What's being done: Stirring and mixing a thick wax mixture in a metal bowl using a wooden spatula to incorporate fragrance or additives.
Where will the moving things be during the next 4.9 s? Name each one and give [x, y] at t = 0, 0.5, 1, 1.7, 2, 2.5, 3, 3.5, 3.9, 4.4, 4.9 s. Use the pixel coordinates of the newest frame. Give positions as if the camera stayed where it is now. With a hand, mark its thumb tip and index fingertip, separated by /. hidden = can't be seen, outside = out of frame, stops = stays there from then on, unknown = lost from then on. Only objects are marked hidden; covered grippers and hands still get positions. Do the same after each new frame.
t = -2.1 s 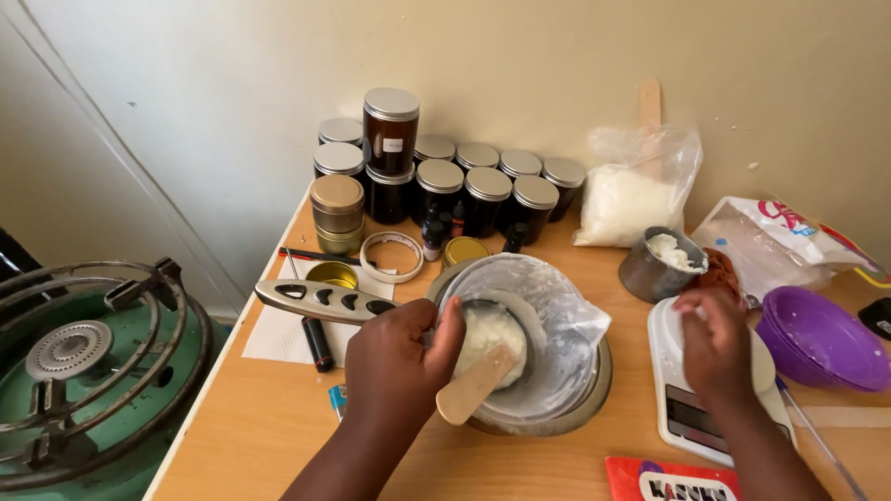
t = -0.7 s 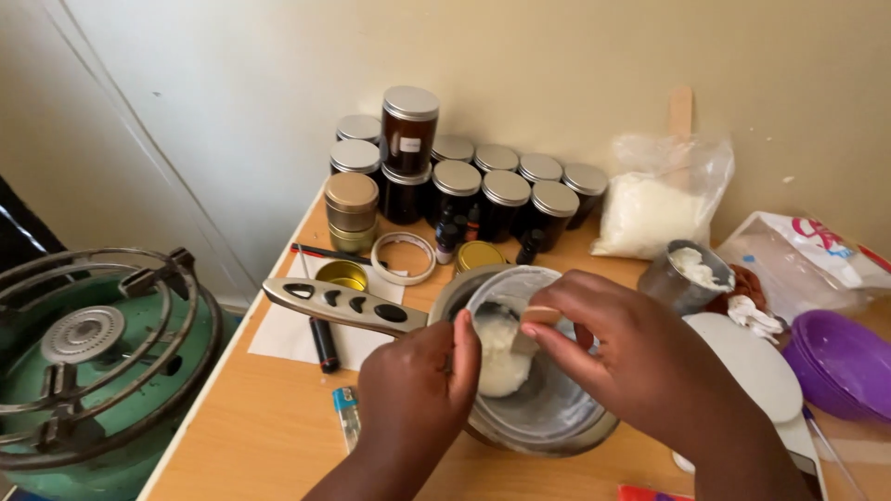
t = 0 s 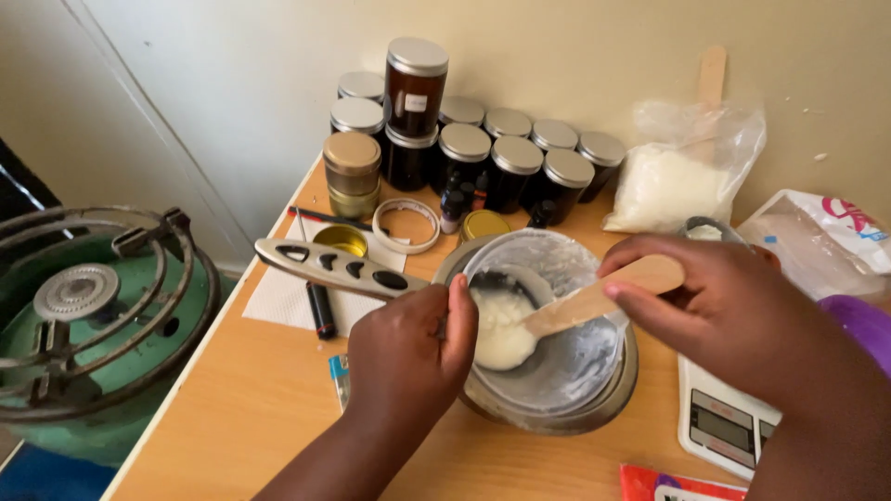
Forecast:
wooden spatula: [601, 296] [656, 273] [625, 277] [555, 285] [541, 292] [573, 288] [540, 324] [547, 320] [572, 306] [536, 324] [537, 305]
left hand: [458, 288]/[441, 345] [459, 288]/[439, 346] [461, 290]/[441, 346] [464, 283]/[444, 339] [479, 291]/[446, 342] [472, 289]/[443, 342] [479, 292]/[447, 345] [472, 288]/[449, 343] [475, 292]/[454, 344] [464, 288]/[445, 337] [474, 292]/[453, 342]
right hand: [608, 295]/[600, 285] [675, 257]/[669, 256] [645, 260]/[635, 262] [576, 260]/[566, 252] [556, 279]/[542, 272] [568, 285]/[555, 276] [546, 305]/[536, 319] [547, 330]/[503, 307] [568, 307]/[557, 300] [557, 317]/[537, 309] [555, 298]/[535, 290]

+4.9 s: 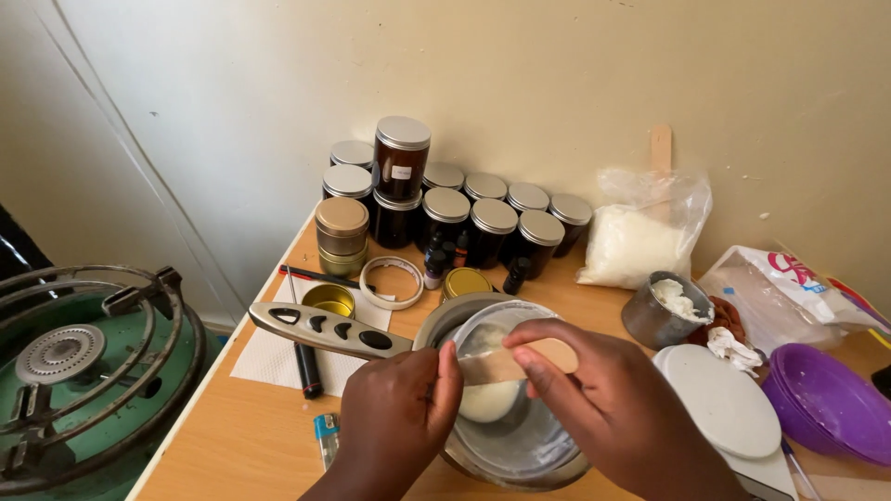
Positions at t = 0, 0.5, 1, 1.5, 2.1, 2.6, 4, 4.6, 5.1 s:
wooden spatula: [510, 363] [533, 378] [509, 366] [529, 368] [509, 374] [540, 349] [518, 368] [540, 356] [560, 352]
right hand: [522, 359]/[507, 350] [528, 382]/[521, 377] [511, 377]/[488, 359] [534, 359]/[536, 370] [518, 370]/[506, 361] [557, 346]/[546, 338] [526, 366]/[511, 358] [547, 357]/[538, 342] [579, 339]/[569, 338]

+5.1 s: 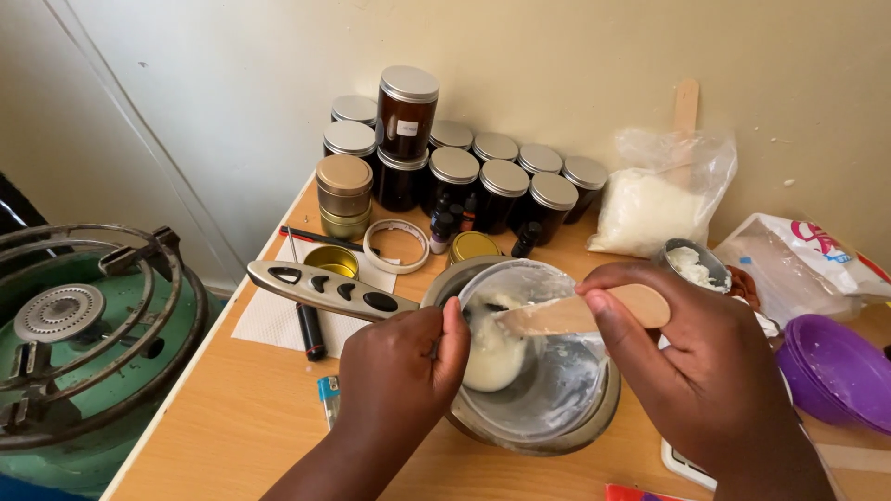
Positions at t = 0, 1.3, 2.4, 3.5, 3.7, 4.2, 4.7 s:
wooden spatula: [578, 313] [561, 313] [715, 278] [716, 248] [723, 256] [629, 298] [610, 263]
left hand: [454, 311]/[431, 365] [451, 308]/[427, 363] [454, 300]/[411, 357] stops
right hand: [601, 299]/[588, 299] [577, 301]/[563, 298] [868, 251]/[790, 239] [778, 218]/[740, 227] [834, 214]/[788, 228] [655, 270]/[671, 278] [663, 221]/[650, 226]

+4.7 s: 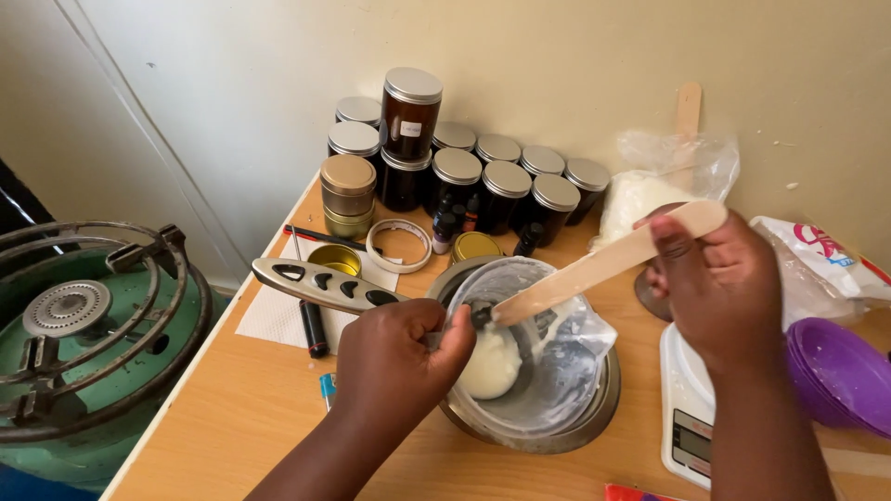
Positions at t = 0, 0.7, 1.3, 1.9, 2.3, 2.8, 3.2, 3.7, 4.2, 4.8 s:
wooden spatula: [610, 262] [721, 238] [726, 288] [713, 261] [700, 259] [675, 275] [650, 261] [633, 304] [615, 283] [580, 274]
right hand: [663, 221]/[650, 226] [847, 193]/[802, 214] [883, 243]/[821, 246] [795, 219]/[741, 227] [782, 218]/[725, 231] [738, 230]/[710, 236] [707, 224]/[682, 232] [674, 260]/[653, 265] [658, 243]/[649, 252] [613, 238]/[592, 243]

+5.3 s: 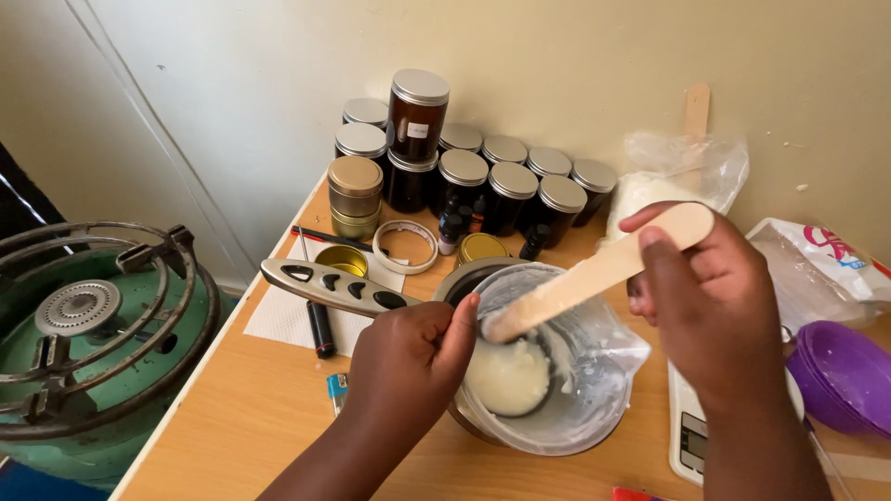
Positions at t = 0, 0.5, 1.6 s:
wooden spatula: [596, 274] [602, 287] [716, 275]
right hand: [651, 234]/[625, 231] [625, 257]/[644, 262] [873, 246]/[843, 250]

